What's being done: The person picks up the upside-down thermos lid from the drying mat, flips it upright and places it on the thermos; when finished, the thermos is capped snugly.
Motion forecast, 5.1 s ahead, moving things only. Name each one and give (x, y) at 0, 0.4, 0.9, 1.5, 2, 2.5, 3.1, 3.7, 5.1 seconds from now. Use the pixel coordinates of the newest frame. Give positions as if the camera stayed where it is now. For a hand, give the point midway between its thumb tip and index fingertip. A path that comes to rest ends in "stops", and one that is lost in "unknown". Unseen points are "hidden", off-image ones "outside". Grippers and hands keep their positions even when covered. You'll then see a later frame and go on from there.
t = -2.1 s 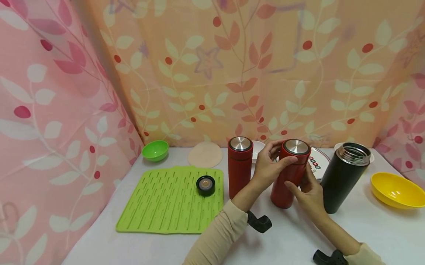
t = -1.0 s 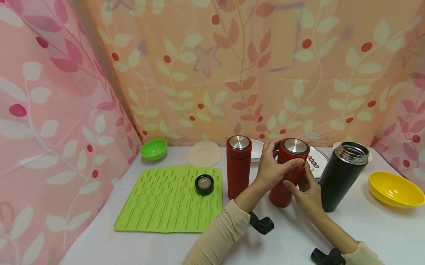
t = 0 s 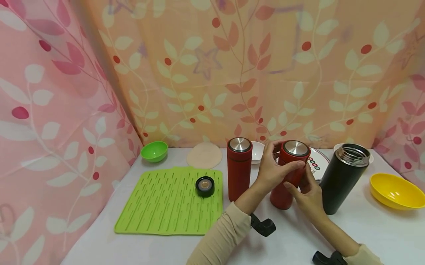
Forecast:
left hand: (294, 151) (290, 150) (296, 151) (290, 152) (295, 152) (291, 152) (291, 151) (291, 151) (201, 167)

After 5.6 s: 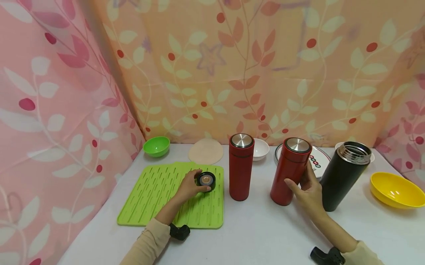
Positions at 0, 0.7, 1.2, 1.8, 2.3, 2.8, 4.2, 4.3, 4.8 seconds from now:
black thermos lid: (206, 180) (207, 172) (214, 163) (236, 167) (259, 174) (265, 179) (272, 178) stops
left hand: (204, 180) (207, 171) (213, 164) (237, 169) (259, 176) (266, 181) (269, 193) (268, 192) (265, 182)
right hand: (296, 169) (296, 169) (296, 169) (302, 167) (292, 174) (275, 176) (280, 172) (280, 173) (278, 176)

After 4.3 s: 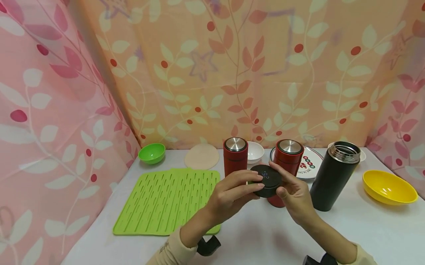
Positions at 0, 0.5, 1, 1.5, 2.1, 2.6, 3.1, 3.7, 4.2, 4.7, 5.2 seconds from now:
black thermos lid: (266, 180) (264, 181) (272, 180) (280, 174) (306, 159) (338, 154) (350, 149) (348, 145) (345, 149) stops
left hand: (262, 194) (258, 184) (267, 182) (276, 175) (301, 158) (334, 150) (350, 143) (349, 140) (348, 143) (351, 144) (343, 144)
right hand: (274, 174) (272, 177) (280, 179) (338, 167) (353, 168) (344, 171) stops

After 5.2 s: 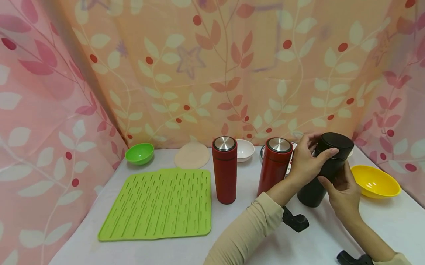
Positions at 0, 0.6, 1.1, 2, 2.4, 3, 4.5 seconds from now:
left hand: (332, 141) (334, 141) (338, 142) (332, 141) (336, 144) stops

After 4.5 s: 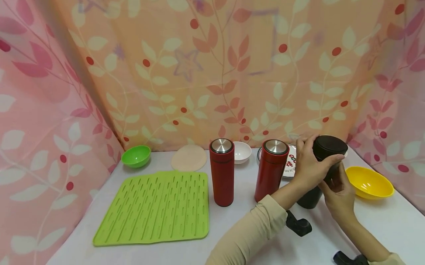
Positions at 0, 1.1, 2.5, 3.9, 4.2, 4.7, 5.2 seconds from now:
left hand: (333, 144) (329, 144) (330, 146) (332, 145) (331, 145) (330, 144) (323, 145)

